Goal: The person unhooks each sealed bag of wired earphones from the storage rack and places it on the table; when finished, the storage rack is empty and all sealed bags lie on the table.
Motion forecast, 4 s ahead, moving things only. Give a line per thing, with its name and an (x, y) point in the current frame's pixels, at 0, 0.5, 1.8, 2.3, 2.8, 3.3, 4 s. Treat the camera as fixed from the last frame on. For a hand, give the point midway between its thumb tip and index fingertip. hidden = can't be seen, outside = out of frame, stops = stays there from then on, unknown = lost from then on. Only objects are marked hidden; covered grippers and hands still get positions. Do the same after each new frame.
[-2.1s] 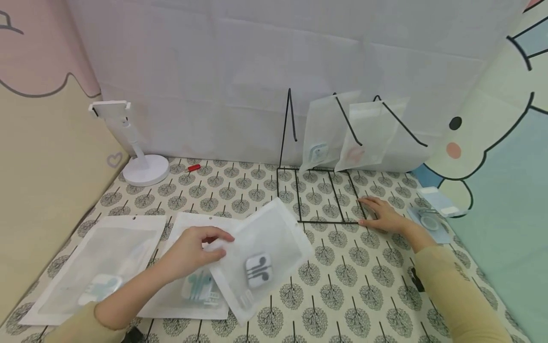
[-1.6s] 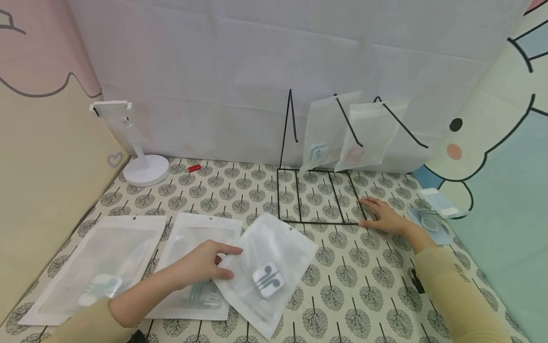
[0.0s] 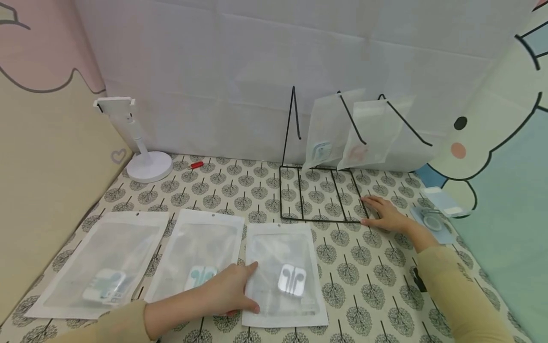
left hand: (257, 286) (262, 230) (280, 199) unknown

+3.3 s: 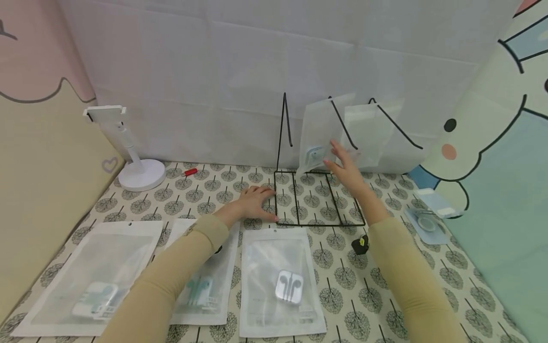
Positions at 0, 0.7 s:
right hand: (327, 150) (337, 129)

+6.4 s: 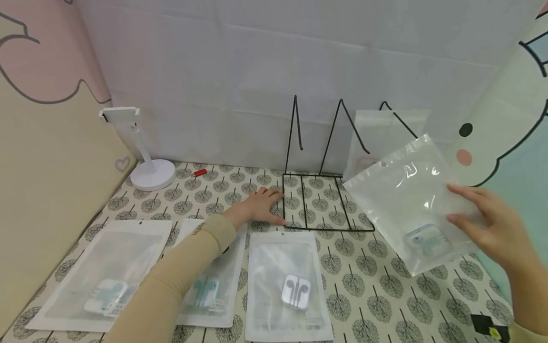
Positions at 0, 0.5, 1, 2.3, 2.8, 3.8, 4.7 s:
sealed bag with blue earphones: (413, 203) (410, 235) (397, 258) (363, 283) stops
right hand: (446, 201) (443, 232) (420, 253) (382, 285) (376, 288) (399, 192) (406, 141)

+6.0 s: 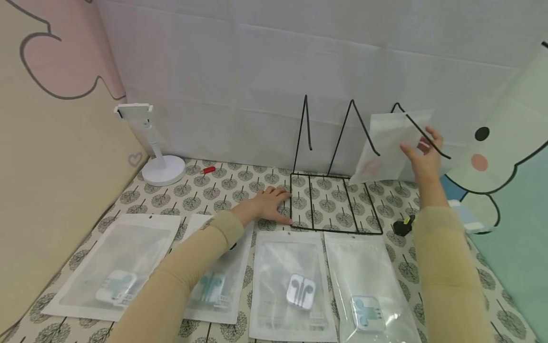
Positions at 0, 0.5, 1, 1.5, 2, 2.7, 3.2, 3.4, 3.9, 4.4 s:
sealed bag with pink earphones: (391, 147) (396, 144) (395, 149) (404, 153) (416, 159) (428, 168) (437, 176) (441, 178) (455, 190) (469, 204)
right hand: (412, 135) (413, 148) (412, 155) (419, 161) (434, 168) (449, 168) (463, 171) (469, 174) (484, 182) (501, 192)

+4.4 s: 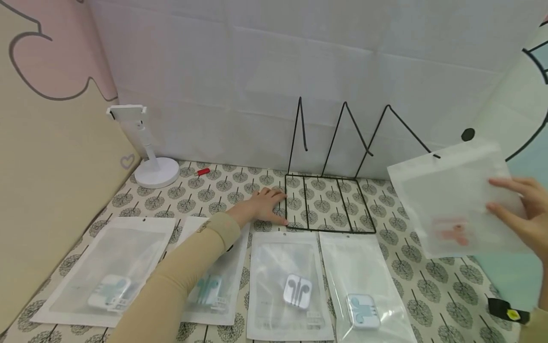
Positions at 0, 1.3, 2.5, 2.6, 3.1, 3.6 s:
sealed bag with pink earphones: (458, 202) (452, 265) (440, 286) (441, 286) (435, 289) (434, 289)
right hand: (488, 190) (469, 245) (450, 272) (448, 272) (439, 278) (440, 272)

